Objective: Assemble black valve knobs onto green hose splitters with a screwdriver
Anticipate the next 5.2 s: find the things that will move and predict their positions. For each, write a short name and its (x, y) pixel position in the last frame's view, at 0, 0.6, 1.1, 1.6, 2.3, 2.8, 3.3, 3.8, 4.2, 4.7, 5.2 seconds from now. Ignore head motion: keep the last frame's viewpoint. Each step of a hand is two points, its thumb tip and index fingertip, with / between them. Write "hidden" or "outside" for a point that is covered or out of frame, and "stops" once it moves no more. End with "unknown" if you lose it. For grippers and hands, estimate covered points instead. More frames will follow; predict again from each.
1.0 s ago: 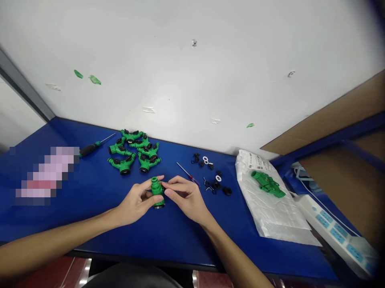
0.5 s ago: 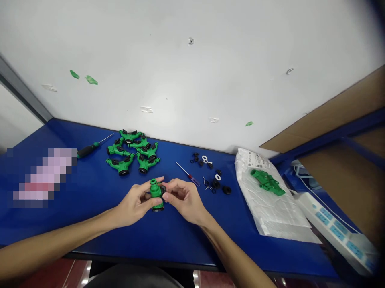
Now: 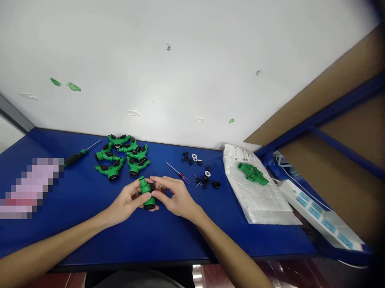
right hand: (152, 192)/(147, 180) (195, 175)/(195, 177) (193, 175)/(191, 176) (196, 180)/(194, 182) (164, 188)/(163, 193) (157, 193)/(157, 198) (158, 190)/(155, 196) (159, 191)/(156, 194) (160, 192)/(157, 194) (159, 193)/(155, 195) (158, 194)/(153, 196)

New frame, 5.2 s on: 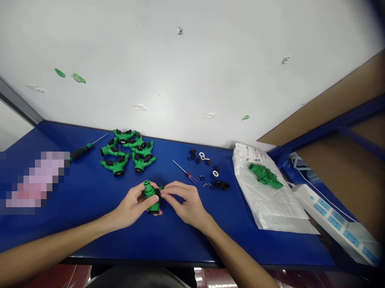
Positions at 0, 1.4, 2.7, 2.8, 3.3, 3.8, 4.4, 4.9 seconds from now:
green hose splitter: (152, 198) (151, 198) (151, 198) (151, 199) (150, 196) (150, 197) (146, 184) (147, 186)
small screwdriver with red and purple handle: (185, 172) (185, 172) (185, 172) (185, 172) (185, 172) (186, 174) (183, 179) (183, 180)
black valve knob: (157, 192) (157, 193) (158, 195) (158, 196) (156, 192) (157, 191) (152, 179) (153, 181)
left hand: (160, 195)/(159, 191) (159, 196)/(158, 191) (158, 199)/(159, 194) (158, 200)/(159, 196) (158, 196)/(158, 191) (158, 194)/(158, 191) (153, 182)/(152, 179) (155, 184)/(154, 180)
right hand: (163, 194)/(158, 196) (164, 195)/(160, 198) (164, 197)/(160, 200) (163, 197)/(161, 203) (183, 196)/(181, 194) (199, 184)/(198, 180) (195, 181)/(191, 177) (194, 183)/(190, 179)

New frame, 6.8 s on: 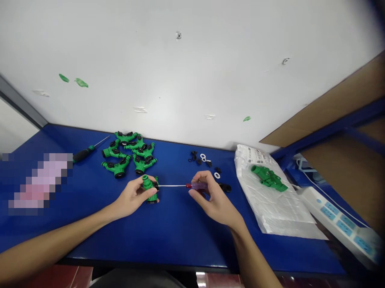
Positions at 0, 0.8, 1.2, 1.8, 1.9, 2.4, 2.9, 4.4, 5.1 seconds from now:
small screwdriver with red and purple handle: (183, 186) (183, 186) (183, 187) (182, 186) (182, 186) (183, 193) (181, 188) (183, 192) (178, 181)
black valve knob: (156, 186) (157, 187) (156, 186) (156, 187) (157, 187) (157, 190) (155, 187) (155, 188) (146, 186)
right hand: (190, 188)/(189, 185) (190, 184)/(192, 185) (188, 187)/(188, 187) (190, 182)/(189, 182) (190, 181)/(191, 180) (187, 186)/(187, 193) (187, 189)/(186, 185) (189, 185)/(189, 197) (213, 166)/(212, 168)

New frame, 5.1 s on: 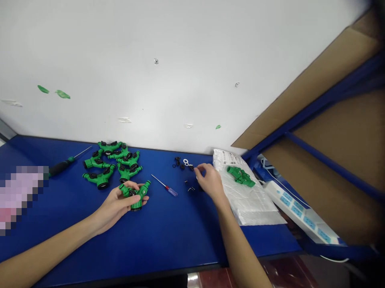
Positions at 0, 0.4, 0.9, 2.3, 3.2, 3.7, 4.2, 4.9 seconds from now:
black valve knob: (131, 193) (130, 190) (130, 190) (130, 193) (138, 199) (140, 203) stops
black valve knob: (201, 170) (201, 172) (199, 175) (191, 168) (144, 192) stops
left hand: (142, 194)/(137, 191) (140, 192)/(136, 191) (139, 191)/(136, 191) (139, 194)/(139, 187) (146, 205)/(146, 183) (148, 209)/(149, 185) stops
right hand: (194, 169)/(194, 171) (199, 172)/(197, 171) (199, 178)/(199, 178) (192, 169)/(187, 166) (148, 195)/(141, 189) (149, 195)/(142, 190) (150, 195)/(143, 192) (149, 196)/(147, 201)

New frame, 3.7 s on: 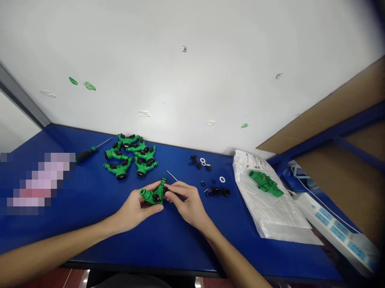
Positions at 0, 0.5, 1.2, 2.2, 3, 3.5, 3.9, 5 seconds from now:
black valve knob: (165, 192) (165, 192) (166, 191) (165, 192) (163, 196) hidden hidden (159, 187)
left hand: (164, 206)/(165, 181) (164, 206)/(164, 180) (163, 205)/(165, 181) (158, 207)/(163, 184) (162, 190)/(160, 183) (161, 187)/(159, 183) (160, 186)/(157, 181) (159, 188)/(156, 180)
right hand: (166, 192)/(159, 186) (167, 192)/(160, 189) (165, 193)/(163, 198) (162, 193)/(165, 200) (155, 201)/(153, 194) (205, 183)/(202, 180) (203, 177)/(201, 180) (160, 192)/(157, 199)

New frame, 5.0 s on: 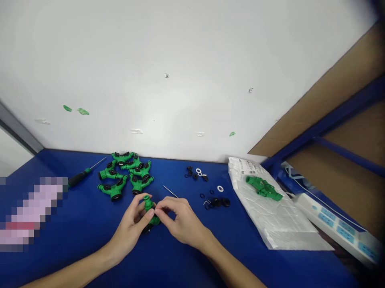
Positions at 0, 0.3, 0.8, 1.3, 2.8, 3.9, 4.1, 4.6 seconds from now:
green hose splitter: (150, 214) (148, 215) (145, 219) (145, 218) (144, 219) (141, 211) (138, 208) (137, 204)
black valve knob: (155, 206) (153, 207) (153, 209) (153, 209) (153, 210) (148, 200) (145, 197) (144, 195)
left hand: (154, 206)/(152, 198) (153, 205)/(151, 198) (154, 209)/(152, 199) (155, 207)/(151, 198) (155, 208)/(151, 199) (152, 203)/(149, 195) (149, 198)/(146, 190) (146, 194)/(142, 187)
right hand: (156, 210)/(153, 218) (156, 210)/(153, 215) (158, 209)/(154, 213) (158, 207)/(155, 213) (157, 208)/(156, 214) (177, 203)/(179, 200) (181, 196)/(181, 197) (179, 199)/(174, 196)

